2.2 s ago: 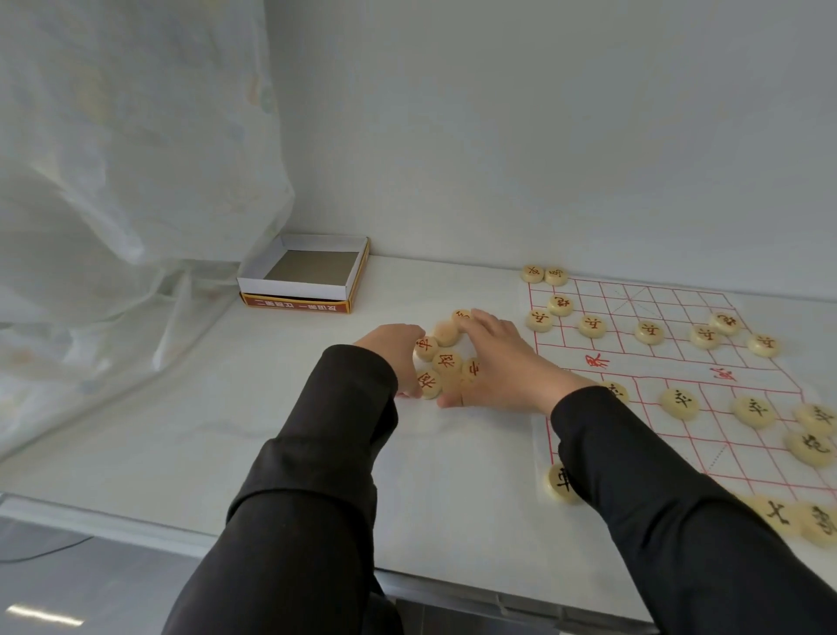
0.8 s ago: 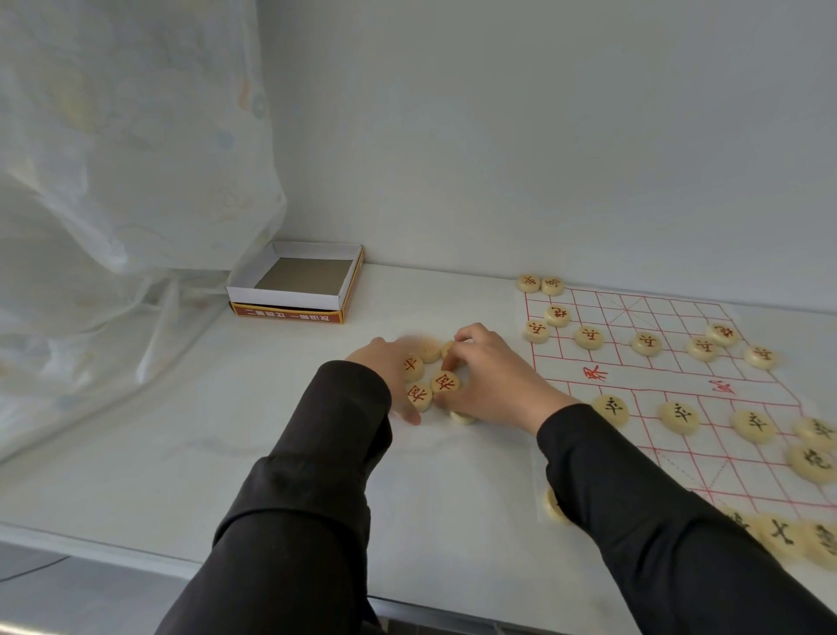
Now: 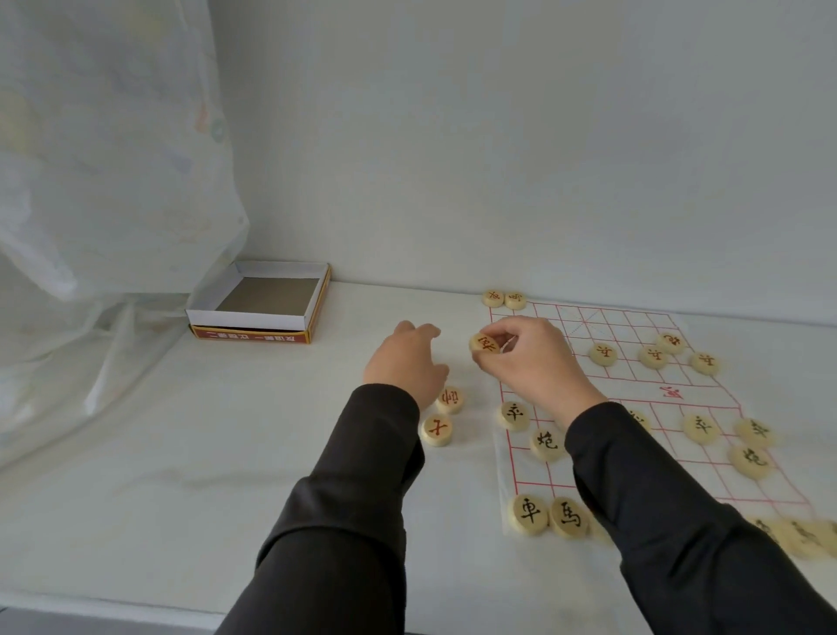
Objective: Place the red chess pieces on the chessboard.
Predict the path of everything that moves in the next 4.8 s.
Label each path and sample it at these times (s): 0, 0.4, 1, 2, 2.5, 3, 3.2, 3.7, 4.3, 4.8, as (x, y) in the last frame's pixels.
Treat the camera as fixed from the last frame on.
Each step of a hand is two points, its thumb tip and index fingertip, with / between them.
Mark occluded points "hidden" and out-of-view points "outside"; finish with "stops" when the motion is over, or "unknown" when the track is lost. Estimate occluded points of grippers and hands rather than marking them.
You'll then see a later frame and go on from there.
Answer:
red elephant chess piece: (485, 344) (557, 306) (541, 303) stops
red advisor chess piece: (383, 369) (385, 361) (385, 361) (385, 361) (389, 359) (498, 301) (554, 297) (571, 301) (562, 303) (560, 302)
red general chess piece: (450, 399) (450, 399) (450, 399) (450, 399) (450, 399) (450, 399) (450, 399) (464, 376) (472, 374) (472, 376)
red chariot chess piece: (379, 378) (379, 378) (379, 378) (379, 378) (379, 378) (405, 388) hidden hidden hidden (443, 392)
left hand: (440, 356)/(437, 319) (466, 337)/(466, 309) (464, 328)/(465, 302) (350, 354)/(359, 337) (362, 367)/(356, 363) (416, 388)/(414, 340) (469, 396)/(434, 340) (454, 377)/(447, 351) (478, 374)/(462, 347) (420, 423)/(415, 346)
right hand: (474, 349)/(474, 332) (550, 312)/(552, 297) (552, 300)/(540, 298) (417, 349)/(402, 332) (389, 359)/(372, 347) (494, 303)/(489, 303) (559, 300)/(548, 291) (574, 300)/(575, 308) (564, 305)/(568, 297) (508, 300)/(498, 291)

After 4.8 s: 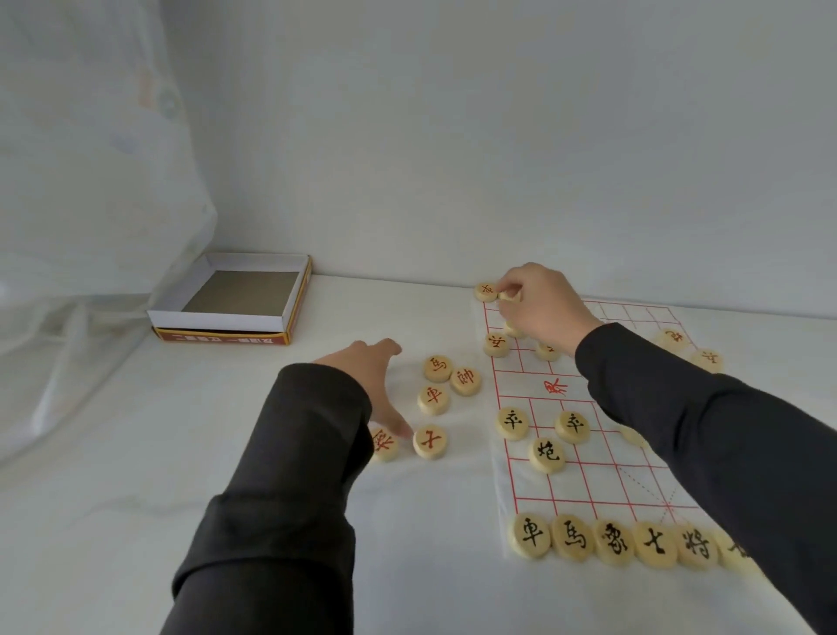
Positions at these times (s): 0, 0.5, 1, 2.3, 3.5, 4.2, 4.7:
red general chess piece: (466, 380) (466, 380) (454, 376) hidden (463, 390) (466, 373) (615, 271)
red elephant chess piece: (383, 443) (402, 403) (427, 378) (409, 372) stops
left hand: (410, 435)/(403, 348) (406, 415)/(404, 365) (418, 377)/(416, 356) (394, 380)/(403, 353) (397, 380)/(407, 356) (403, 364)/(413, 342) (437, 332)/(456, 315)
right hand: (504, 297)/(493, 287) (458, 356)/(447, 341) (432, 387)/(423, 341) (425, 380)/(427, 340) (497, 372)/(466, 342) (457, 381)/(442, 353) (608, 271)/(615, 269)

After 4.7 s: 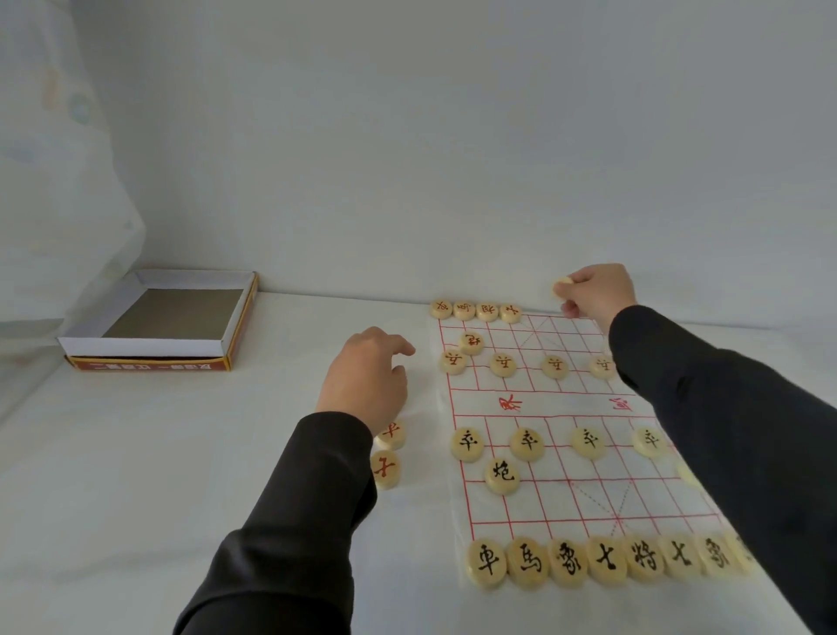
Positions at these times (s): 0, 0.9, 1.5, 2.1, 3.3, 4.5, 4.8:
red general chess piece: (564, 287) (534, 314) stops
red elephant chess piece: (367, 399) (367, 399) (367, 399) (367, 399) (367, 399) (552, 307) (595, 302)
red advisor chess piece: (383, 467) (383, 467) (383, 467) (386, 460) (379, 436) stops
red chariot chess piece: (390, 433) (390, 433) (390, 433) (391, 429) (387, 407) stops
left hand: (392, 352)/(411, 333) (397, 351)/(411, 335) (360, 396)/(363, 367) (320, 404)/(344, 378) (308, 392)/(331, 364) (477, 337)/(489, 312) (485, 326)/(489, 299)
right hand: (557, 287)/(564, 285) (541, 305)/(548, 306) (453, 355)/(440, 336) (368, 473)/(374, 386) (410, 374)/(387, 361) (539, 319)/(540, 298) (584, 313)/(589, 294)

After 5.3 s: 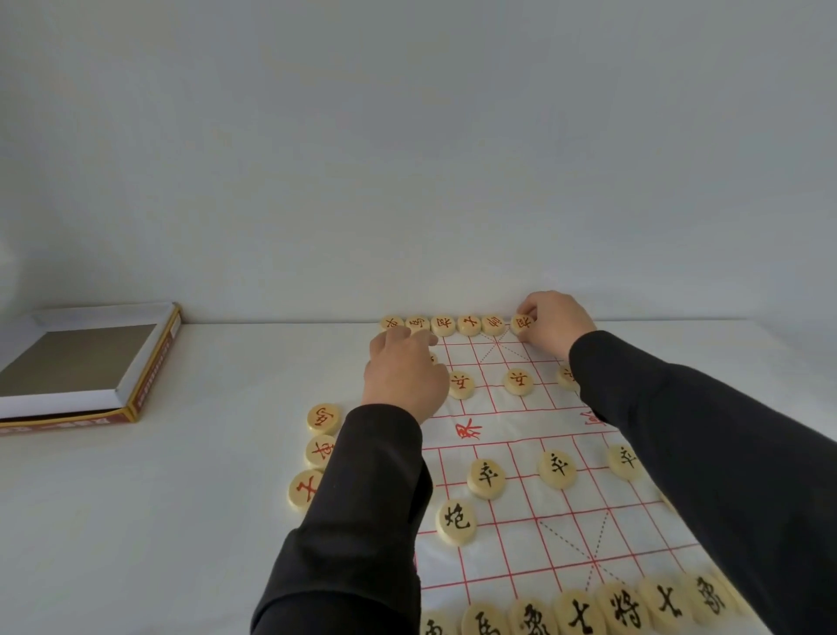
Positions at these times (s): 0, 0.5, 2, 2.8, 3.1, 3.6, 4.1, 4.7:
red elephant chess piece: (522, 323) (519, 322) (537, 321) (541, 328) stops
left hand: (432, 357)/(432, 327) (422, 354)/(423, 326) (437, 363)/(439, 333) (374, 377)/(381, 346) (275, 445)/(284, 417) (335, 506)/(302, 419) (329, 510)/(304, 409) (257, 496)/(276, 425)
right hand: (521, 326)/(519, 312) (521, 323)/(516, 311) (534, 321)/(536, 315) (459, 356)/(447, 333) (397, 393)/(385, 368) (384, 403)/(358, 379) (381, 408)/(353, 386) (348, 455)/(308, 437)

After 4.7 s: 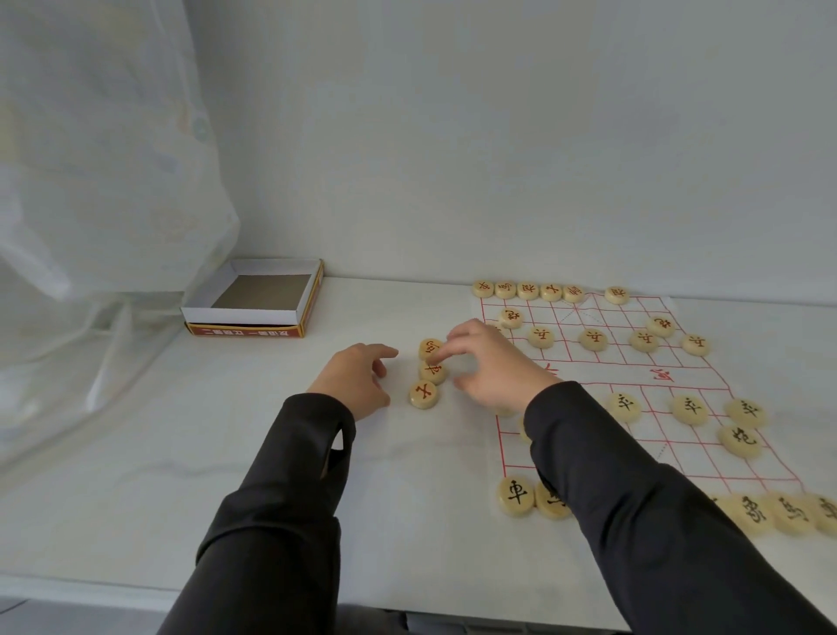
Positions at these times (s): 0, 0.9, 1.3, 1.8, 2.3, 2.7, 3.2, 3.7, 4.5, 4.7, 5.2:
red advisor chess piece: (424, 393) (494, 338) (515, 330) (518, 336) (526, 329) (560, 319) (601, 284) (593, 295) (594, 294) hidden hidden
red horse chess piece: (430, 350) (437, 353) (453, 364) (463, 364) (460, 348) (500, 331) (548, 305) (548, 308) (548, 307) (546, 299) (562, 306)
red chariot chess piece: (433, 372) (434, 370) (435, 369) (447, 365) (446, 355) hidden hidden hidden hidden hidden (545, 310)
left hand: (385, 394)/(396, 349) (462, 362)/(437, 328) (466, 374)/(449, 335) (471, 362)/(462, 344) (467, 345)/(456, 338) (510, 329)/(493, 316) (552, 302)/(542, 296) (553, 304)/(542, 294) (554, 302)/(542, 289) (558, 298)/(545, 279) (571, 306)/(564, 286)
right hand: (453, 371)/(424, 355) (480, 346)/(486, 324) (503, 336)/(508, 314) (507, 345)/(511, 318) (514, 339)/(518, 313) (546, 327)/(555, 303) (597, 290)/(600, 282) (591, 291)/(598, 287) (591, 293)/(600, 282) (583, 274)/(585, 289) (564, 303)/(568, 313)

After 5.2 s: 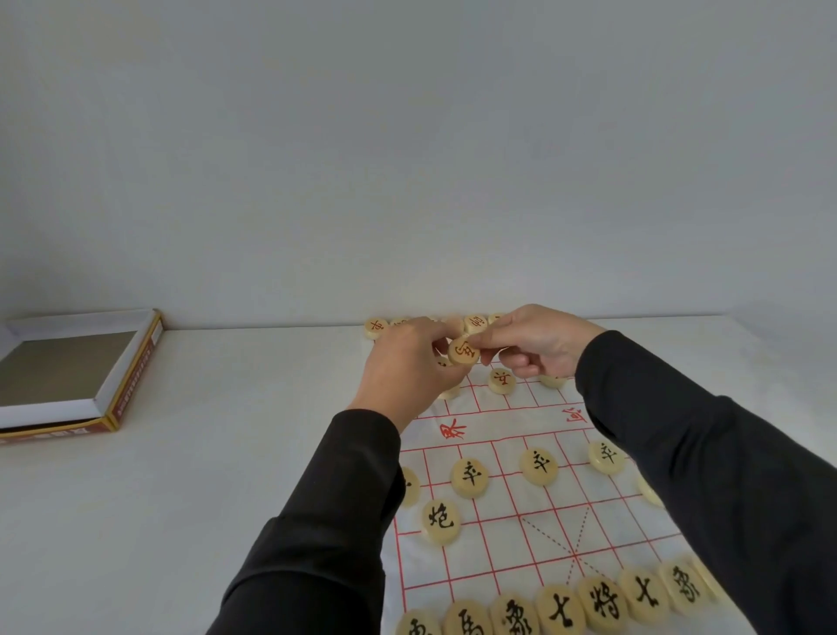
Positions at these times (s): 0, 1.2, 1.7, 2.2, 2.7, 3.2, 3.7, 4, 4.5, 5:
red horse chess piece: (464, 351) (555, 302) (549, 318) (545, 322) (555, 314) (546, 322) stops
red chariot chess piece: (443, 360) (456, 352) (473, 355) (471, 353) (469, 353) (469, 355) (468, 355) (469, 355) (520, 303) (589, 308)
left hand: (474, 352)/(465, 326) (456, 352)/(459, 349) (468, 352)/(470, 352) (463, 348)/(466, 350) (461, 348)/(464, 350) (462, 350)/(465, 352) (459, 351)/(462, 352) (459, 355)/(463, 352) (449, 350)/(448, 335) (455, 357)/(457, 346)
right hand: (466, 346)/(472, 357) (565, 298)/(560, 313) (561, 312)/(577, 313) (551, 309)/(570, 312) (545, 318)/(568, 322) (540, 323)/(555, 327) (540, 307)/(548, 295) (486, 344)/(482, 350) (517, 300)/(513, 302) (587, 307)/(578, 300)

